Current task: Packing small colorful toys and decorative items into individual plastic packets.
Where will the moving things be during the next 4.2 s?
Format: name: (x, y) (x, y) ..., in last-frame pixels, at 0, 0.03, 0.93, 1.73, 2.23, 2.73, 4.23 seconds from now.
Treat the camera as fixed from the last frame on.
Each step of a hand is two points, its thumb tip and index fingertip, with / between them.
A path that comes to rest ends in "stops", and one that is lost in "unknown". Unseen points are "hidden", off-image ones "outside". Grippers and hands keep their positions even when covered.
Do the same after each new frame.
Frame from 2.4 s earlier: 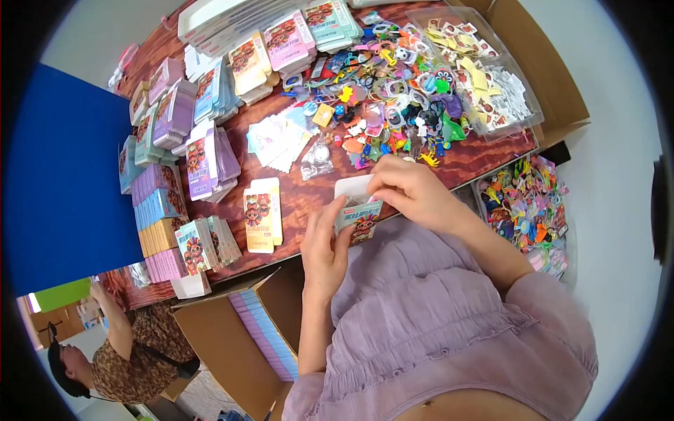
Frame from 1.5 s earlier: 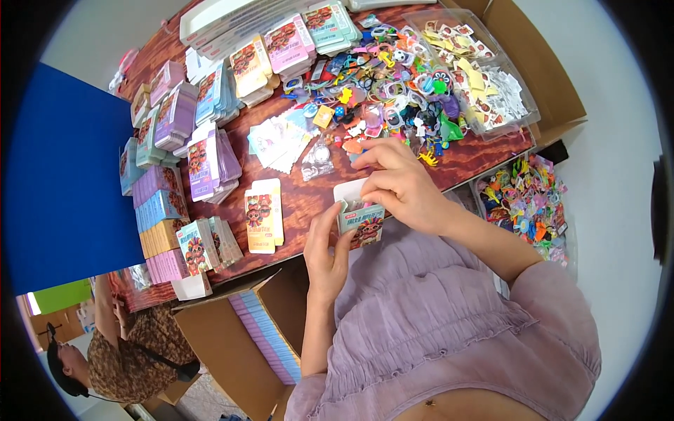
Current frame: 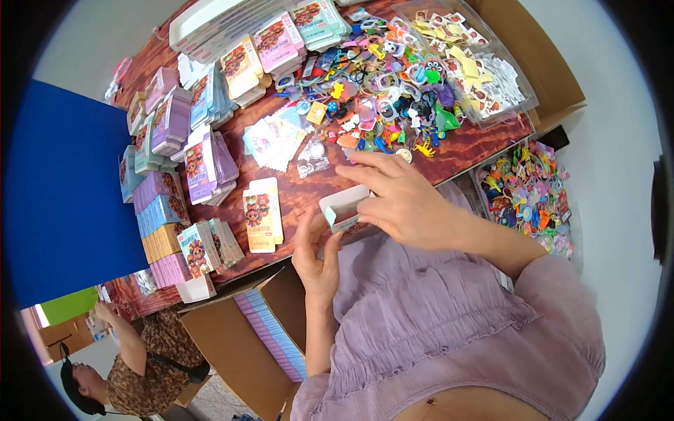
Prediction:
mint green printed box: (347, 214) (347, 214) (359, 222) stops
left hand: (337, 232)/(307, 204) (337, 232)/(307, 205) (342, 228)/(332, 205) (348, 234)/(329, 201) (346, 233)/(327, 198) (347, 234)/(323, 200) (344, 232)/(328, 208)
right hand: (368, 212)/(364, 206) (369, 211)/(363, 205) (368, 200)/(360, 192) (357, 199)/(360, 197) (359, 196)/(357, 197) (361, 196)/(359, 190) (360, 201)/(363, 199)

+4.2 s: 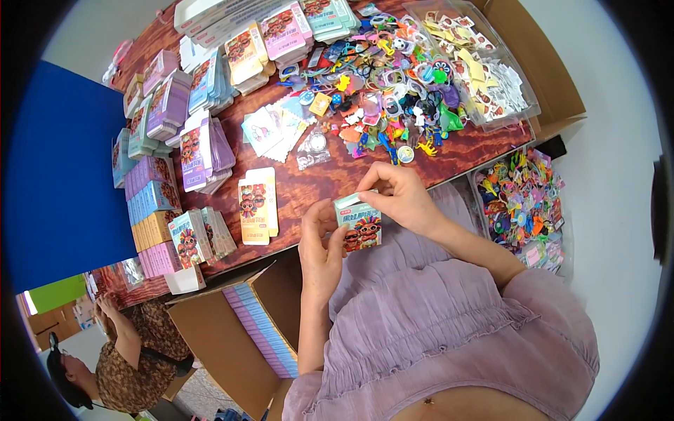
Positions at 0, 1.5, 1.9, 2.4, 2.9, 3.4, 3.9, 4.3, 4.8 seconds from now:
mint green printed box: (359, 222) (366, 231) (376, 237) (363, 227) (364, 237) (362, 235) (308, 216) (178, 249) (192, 241)
stack of mint green boxes: (196, 236) (196, 236) (196, 236) (196, 236) (196, 236) (196, 236) (196, 236) (196, 236) (208, 226)
left hand: (342, 227)/(327, 202) (348, 235)/(345, 206) (359, 239)/(359, 211) (350, 230)/(339, 206) (361, 230)/(348, 212) (357, 224)/(348, 210) (336, 237)/(276, 203) (178, 245)/(153, 230) (188, 235)/(199, 228)
right hand: (361, 196)/(364, 195) (373, 211)/(363, 208) (379, 215)/(372, 211) (381, 209)/(371, 192) (376, 219)/(363, 208) (371, 215)/(359, 207) (321, 210)/(311, 192) (185, 227)/(182, 208) (201, 237)/(203, 221)

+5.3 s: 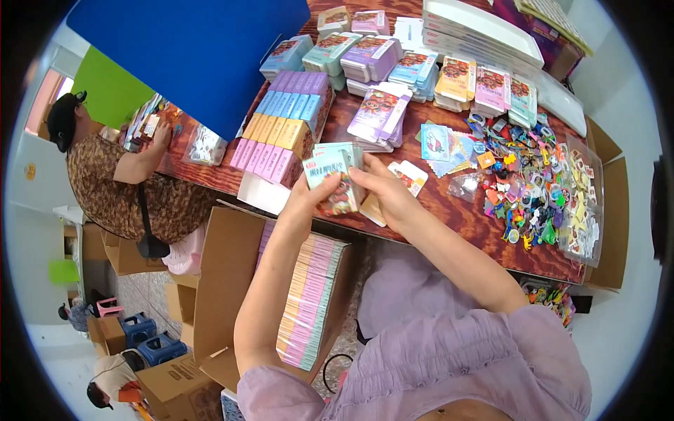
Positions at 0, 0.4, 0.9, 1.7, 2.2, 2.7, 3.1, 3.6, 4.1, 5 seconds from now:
mint green printed box: (329, 181) (279, 226) (242, 187) (250, 183) (251, 178) (253, 178) (254, 179) (256, 179) (260, 183) (256, 176)
stack of mint green boxes: (343, 158) (257, 201) (226, 176) (237, 180) (238, 178) (240, 178) (242, 179) (244, 178) (248, 183) (240, 172)
left hand: (335, 174)/(335, 164) (293, 232)/(241, 180) (258, 184)/(205, 173) (260, 199)/(228, 183) (260, 203)/(247, 192) (262, 200)/(247, 188) (259, 201)/(248, 188) (260, 201)/(248, 188) (259, 203)/(248, 190) (274, 198)/(270, 189)
right hand: (351, 165)/(344, 155) (277, 198)/(270, 174) (252, 150)/(227, 141) (253, 168)/(213, 169) (257, 162)/(217, 168) (256, 161)/(218, 170) (256, 166)/(225, 171) (256, 167)/(229, 169) (266, 171)/(231, 173) (272, 170)/(226, 157)

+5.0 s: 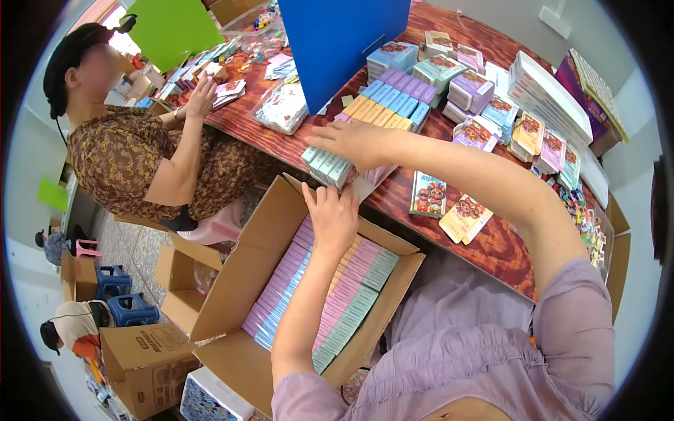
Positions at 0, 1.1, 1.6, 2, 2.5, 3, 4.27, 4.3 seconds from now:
mint green printed box: (429, 195) (429, 195) (429, 195) (429, 195) (423, 205) (355, 196) stops
left hand: (355, 200)/(351, 189) (308, 142)/(315, 145) (298, 132)/(311, 144) (336, 170)/(297, 127) (341, 182)/(296, 137) (335, 192)/(301, 144) (341, 202)/(300, 149) (341, 202)/(299, 149)
right hand: (358, 170)/(308, 143) (356, 210)/(347, 202) (343, 212)/(340, 200) (357, 218)/(352, 209) (424, 214)/(422, 178) (362, 196)/(348, 183) (360, 189)/(339, 176) (362, 188)/(339, 175)

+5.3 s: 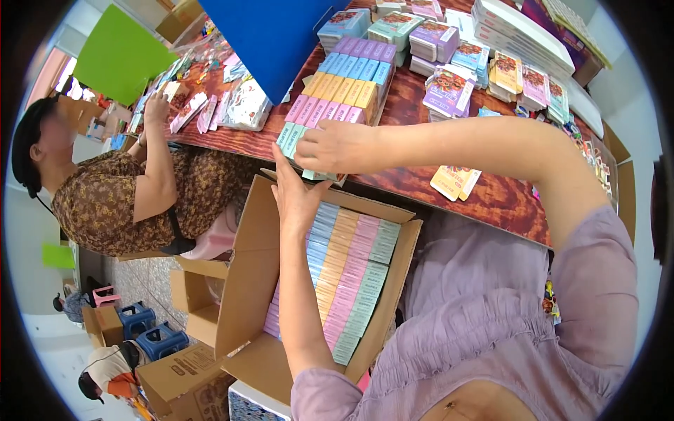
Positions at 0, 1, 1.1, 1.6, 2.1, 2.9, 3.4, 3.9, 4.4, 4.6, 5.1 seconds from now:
stack of mint green boxes: (290, 140) (299, 141) (298, 142) (304, 151) (304, 151) hidden hidden hidden hidden hidden hidden
mint green printed box: (329, 176) (335, 167) (341, 170) (352, 176) stops
white cardboard display tray: (526, 34) (526, 34) (526, 34) (528, 29) (532, 7) (340, 95) (359, 94) stops
purple printed box: (449, 91) (449, 91) (449, 91) (449, 91) (449, 91) (449, 91) (449, 91) (439, 91) (442, 88) (461, 91) (520, 200)
left hand: (330, 183)/(272, 146) (319, 156)/(294, 135) (314, 155)/(290, 136) (316, 161)/(288, 142) (310, 168)/(284, 148) (321, 181)/(311, 169) (432, 141)/(417, 113) (448, 119)/(421, 83) (450, 111)/(421, 78) (470, 123)/(449, 82) (510, 226)/(496, 180)
right hand: (331, 163)/(306, 157) (352, 170)/(333, 143) (351, 169)/(333, 142) (528, 39)/(524, 36) (536, 10)/(536, 8) (361, 122)/(357, 120) (466, 210)/(463, 204) (501, 221)/(498, 215) (489, 219)/(487, 211) (503, 207)/(501, 198) (531, 200)/(532, 196)

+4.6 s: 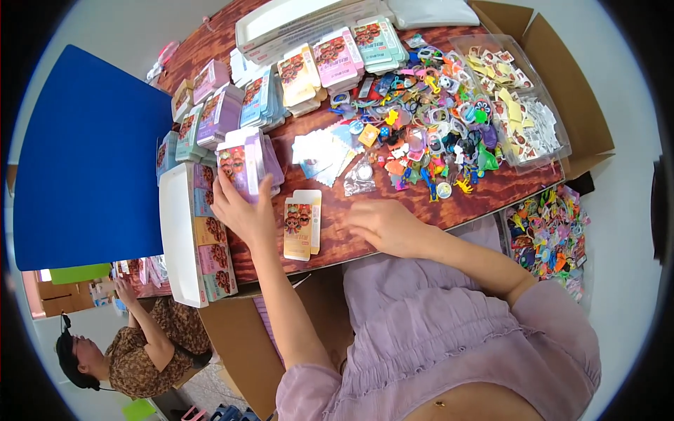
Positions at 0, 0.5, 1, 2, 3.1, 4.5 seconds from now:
purple printed box: (238, 166) (366, 217) (391, 248) (398, 244) (327, 218) (346, 226)
small picture card: hidden hidden hidden hidden (307, 153) (350, 218)
clear packet with silver badge: (359, 177) (359, 177) (359, 177) (359, 177) (359, 177) (376, 176)
left hand: (274, 178)/(224, 170) (380, 246)/(336, 209) (389, 248)/(385, 224) (385, 248)/(363, 214) (352, 229)/(311, 210) (364, 238)/(325, 215)
right hand: (352, 236)/(347, 226) (379, 209)/(375, 204) (395, 230)/(382, 223) (394, 226)/(395, 223) (314, 157)/(306, 140) (379, 177)/(371, 173)

